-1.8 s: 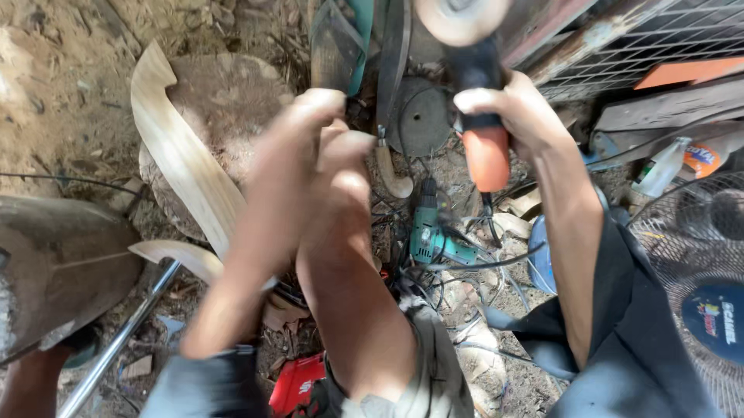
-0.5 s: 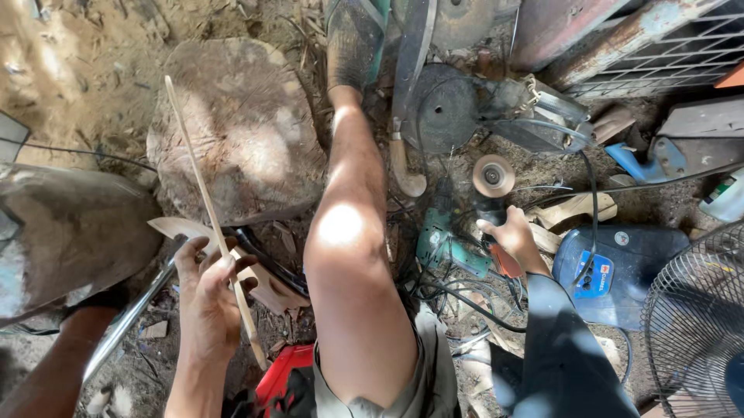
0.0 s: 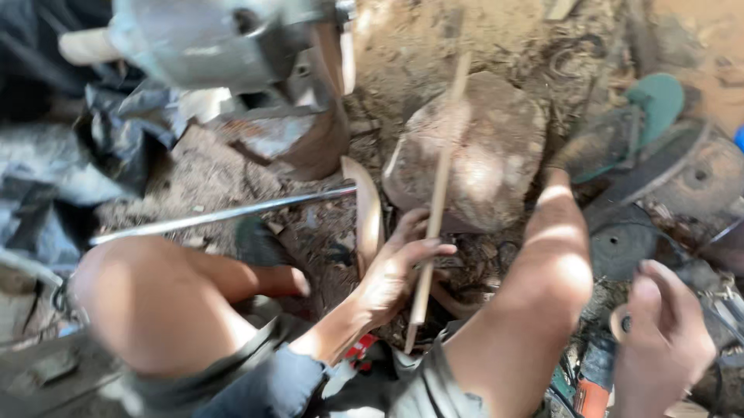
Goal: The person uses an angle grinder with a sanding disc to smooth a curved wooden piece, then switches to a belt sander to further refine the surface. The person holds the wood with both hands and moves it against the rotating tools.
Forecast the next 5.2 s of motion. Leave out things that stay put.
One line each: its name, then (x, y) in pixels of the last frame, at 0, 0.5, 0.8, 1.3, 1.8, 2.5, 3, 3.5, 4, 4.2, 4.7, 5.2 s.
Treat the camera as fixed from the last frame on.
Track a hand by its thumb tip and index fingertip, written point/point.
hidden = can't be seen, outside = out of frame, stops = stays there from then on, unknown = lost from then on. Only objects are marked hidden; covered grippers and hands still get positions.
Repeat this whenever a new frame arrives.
curved flat wooden piece: (439, 197) (431, 181) (401, 165) (382, 179) (374, 168) (350, 165) (348, 163) (346, 156) (351, 170) (347, 162) (335, 174) (373, 160)
left hand: (433, 243)/(433, 214) (281, 187)/(321, 165) (280, 184)/(270, 152) (358, 243)/(379, 221) (351, 227)/(376, 219) (350, 180)/(342, 167) (349, 185)/(337, 173) (350, 194)/(341, 178) (352, 189)/(339, 172) (350, 202)/(345, 183) (351, 253)/(353, 233) (370, 241)/(353, 210)
right hand: (644, 294)/(646, 283) (447, 118)/(429, 129) (425, 115)/(395, 126) (396, 131)/(387, 142) (390, 116)/(380, 127) (335, 101)/(332, 115) (337, 104)/(336, 121) (333, 101)/(333, 124) (333, 105)/(337, 130) (335, 105)/(339, 133) (336, 135)/(331, 159) (396, 118)/(378, 130)

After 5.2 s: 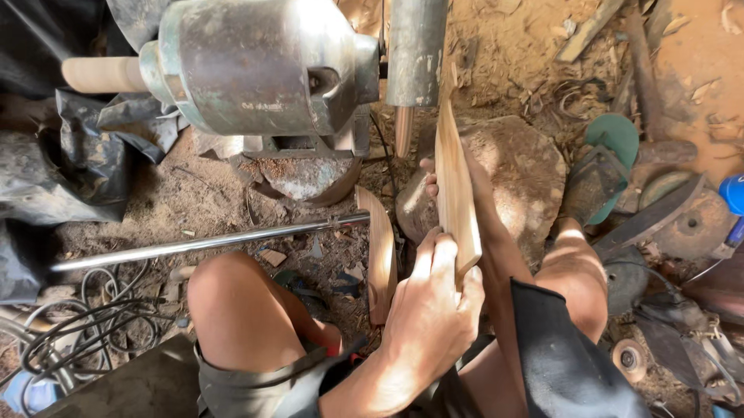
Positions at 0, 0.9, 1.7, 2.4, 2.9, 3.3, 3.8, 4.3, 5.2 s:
curved flat wooden piece: (456, 186) (403, 191) (401, 227) (396, 265) (432, 281) (460, 233) (512, 194) (483, 221) (454, 219)
left hand: (473, 274)/(450, 239) (414, 266)/(406, 250) (409, 330)/(392, 294) (398, 373)/(386, 331) (386, 397)/(391, 359) (355, 346)/(380, 309) (460, 306)/(482, 309) (483, 272)/(500, 268) (449, 293)/(473, 283)
right hand: (465, 142)/(437, 149) (401, 171)/(397, 168) (408, 167)/(394, 164) (408, 211)/(399, 192) (458, 224)/(422, 214) (457, 267)/(446, 232) (449, 227)/(459, 208) (437, 207)/(460, 188) (446, 194)/(440, 176)

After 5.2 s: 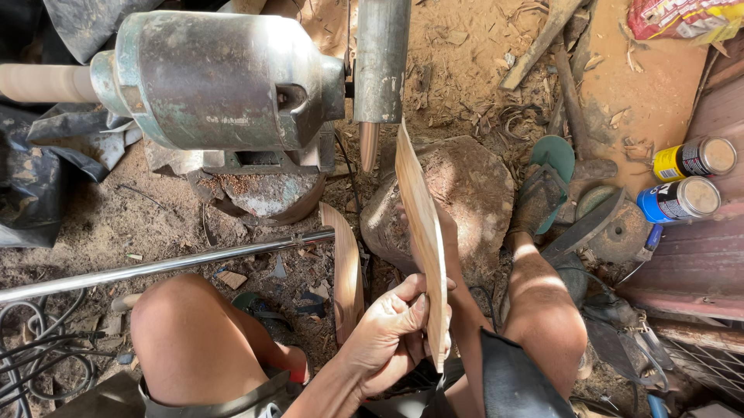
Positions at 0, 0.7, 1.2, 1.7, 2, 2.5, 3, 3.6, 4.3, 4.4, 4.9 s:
curved flat wooden piece: (424, 226) (381, 203) (381, 226) (383, 194) (385, 189) (385, 180) (378, 181) (374, 181) (414, 214) (426, 217) (380, 178)
left hand: (424, 297)/(445, 286) (376, 254)/(381, 247) (377, 292)/(382, 287) (377, 241)/(384, 239) (369, 210)/(380, 206) (337, 175)/(376, 172) (331, 172)/(386, 175) (367, 199)/(383, 196) (386, 330)/(389, 316) (396, 335)/(385, 317) (403, 234)/(372, 204)
right hand: (415, 203)/(409, 187) (380, 146)/(373, 165) (389, 170)/(369, 187) (387, 113)/(379, 108) (388, 80)/(376, 85) (402, 107)/(385, 114) (390, 69)/(369, 76) (373, 102)/(359, 113) (447, 154)/(403, 156) (458, 155)/(419, 145) (385, 128)/(364, 138)

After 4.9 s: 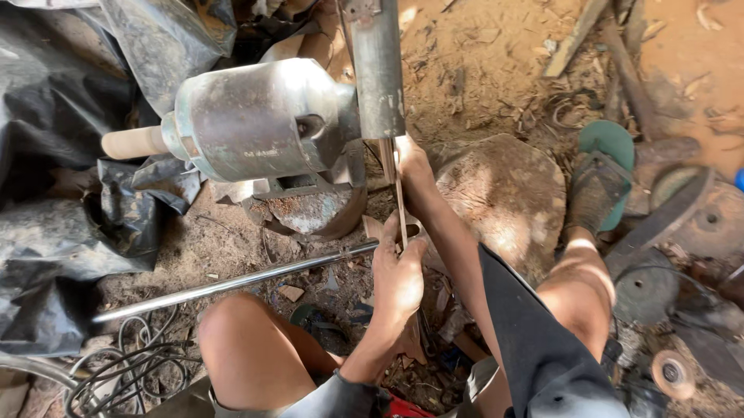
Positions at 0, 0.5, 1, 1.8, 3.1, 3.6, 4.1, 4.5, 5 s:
curved flat wooden piece: (399, 192) (398, 215) (396, 247) (309, 292) (262, 299) (231, 213) (206, 141) (129, 201) (265, 290)
green bench sander motor with disc and drum: (258, 122) (258, 122) (258, 122) (258, 122) (258, 122) (303, 122) (314, 121) (269, 127) (269, 127)
left hand: (420, 244)/(392, 218) (424, 286)/(402, 247) (425, 360)/(418, 326) (290, 318)/(290, 294) (215, 281)/(226, 273) (199, 153)/(189, 150) (257, 177)/(218, 173) (176, 216)/(162, 215) (209, 273)/(221, 257)
right hand: (401, 144)/(384, 155) (404, 166)/(395, 170) (397, 214)/(395, 187) (382, 311)/(379, 299) (353, 318)/(371, 298) (350, 184)/(369, 196) (389, 166)/(387, 172) (374, 151)/(382, 154) (271, 324)/(288, 289)

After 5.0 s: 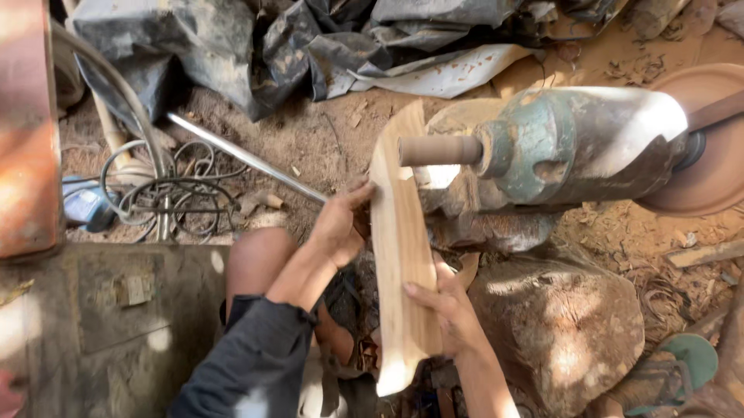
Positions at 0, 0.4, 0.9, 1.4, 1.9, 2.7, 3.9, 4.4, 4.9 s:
curved flat wooden piece: (401, 244) (424, 200) (430, 221) (424, 290) (443, 195) (423, 282) (416, 257) (414, 290) (436, 191)
left hand: (366, 185)/(378, 178) (342, 119)/(399, 113) (354, 129)/(405, 129) (344, 186)/(394, 206) (365, 120)/(425, 106) (360, 177)/(408, 176) (345, 156)/(401, 157) (343, 186)/(402, 191) (365, 123)/(419, 115)
right hand: (404, 285)/(410, 257) (424, 234)/(451, 202) (419, 280)/(426, 243) (425, 367)/(434, 316) (430, 239)/(434, 207) (422, 354)/(421, 305) (412, 329)/(416, 282) (414, 367)/(423, 315) (424, 241)/(421, 210)

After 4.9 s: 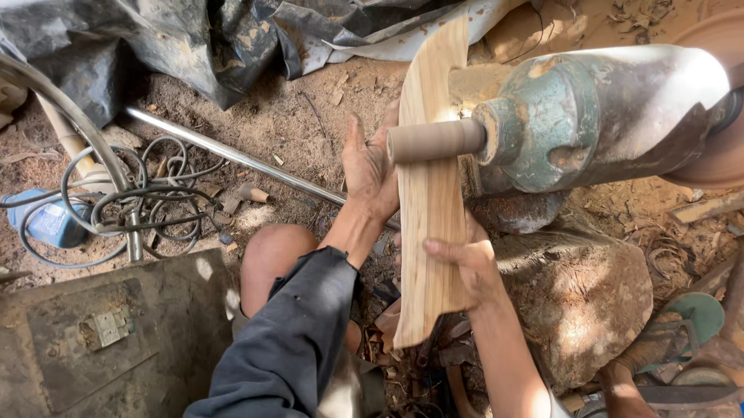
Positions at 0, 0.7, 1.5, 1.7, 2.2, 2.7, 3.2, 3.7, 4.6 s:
curved flat wooden piece: (430, 186) (403, 241) (383, 191) (296, 96) (399, 266) (418, 186) (412, 266) (425, 176) (424, 281)
left hand: (344, 113)/(405, 97) (330, 183)/(382, 175) (339, 171)/(367, 165) (305, 159)/(306, 141) (324, 156)/(334, 161) (321, 80)/(383, 75) (327, 172)/(388, 172) (332, 77)/(399, 64) (328, 163)/(402, 154)
right hand: (421, 245)/(416, 208) (408, 300)/(412, 248) (393, 286)/(398, 265) (404, 302)/(419, 270) (419, 314)/(411, 278) (406, 215)/(403, 193) (403, 316)/(406, 285) (411, 208)/(423, 177) (414, 330)/(418, 289)

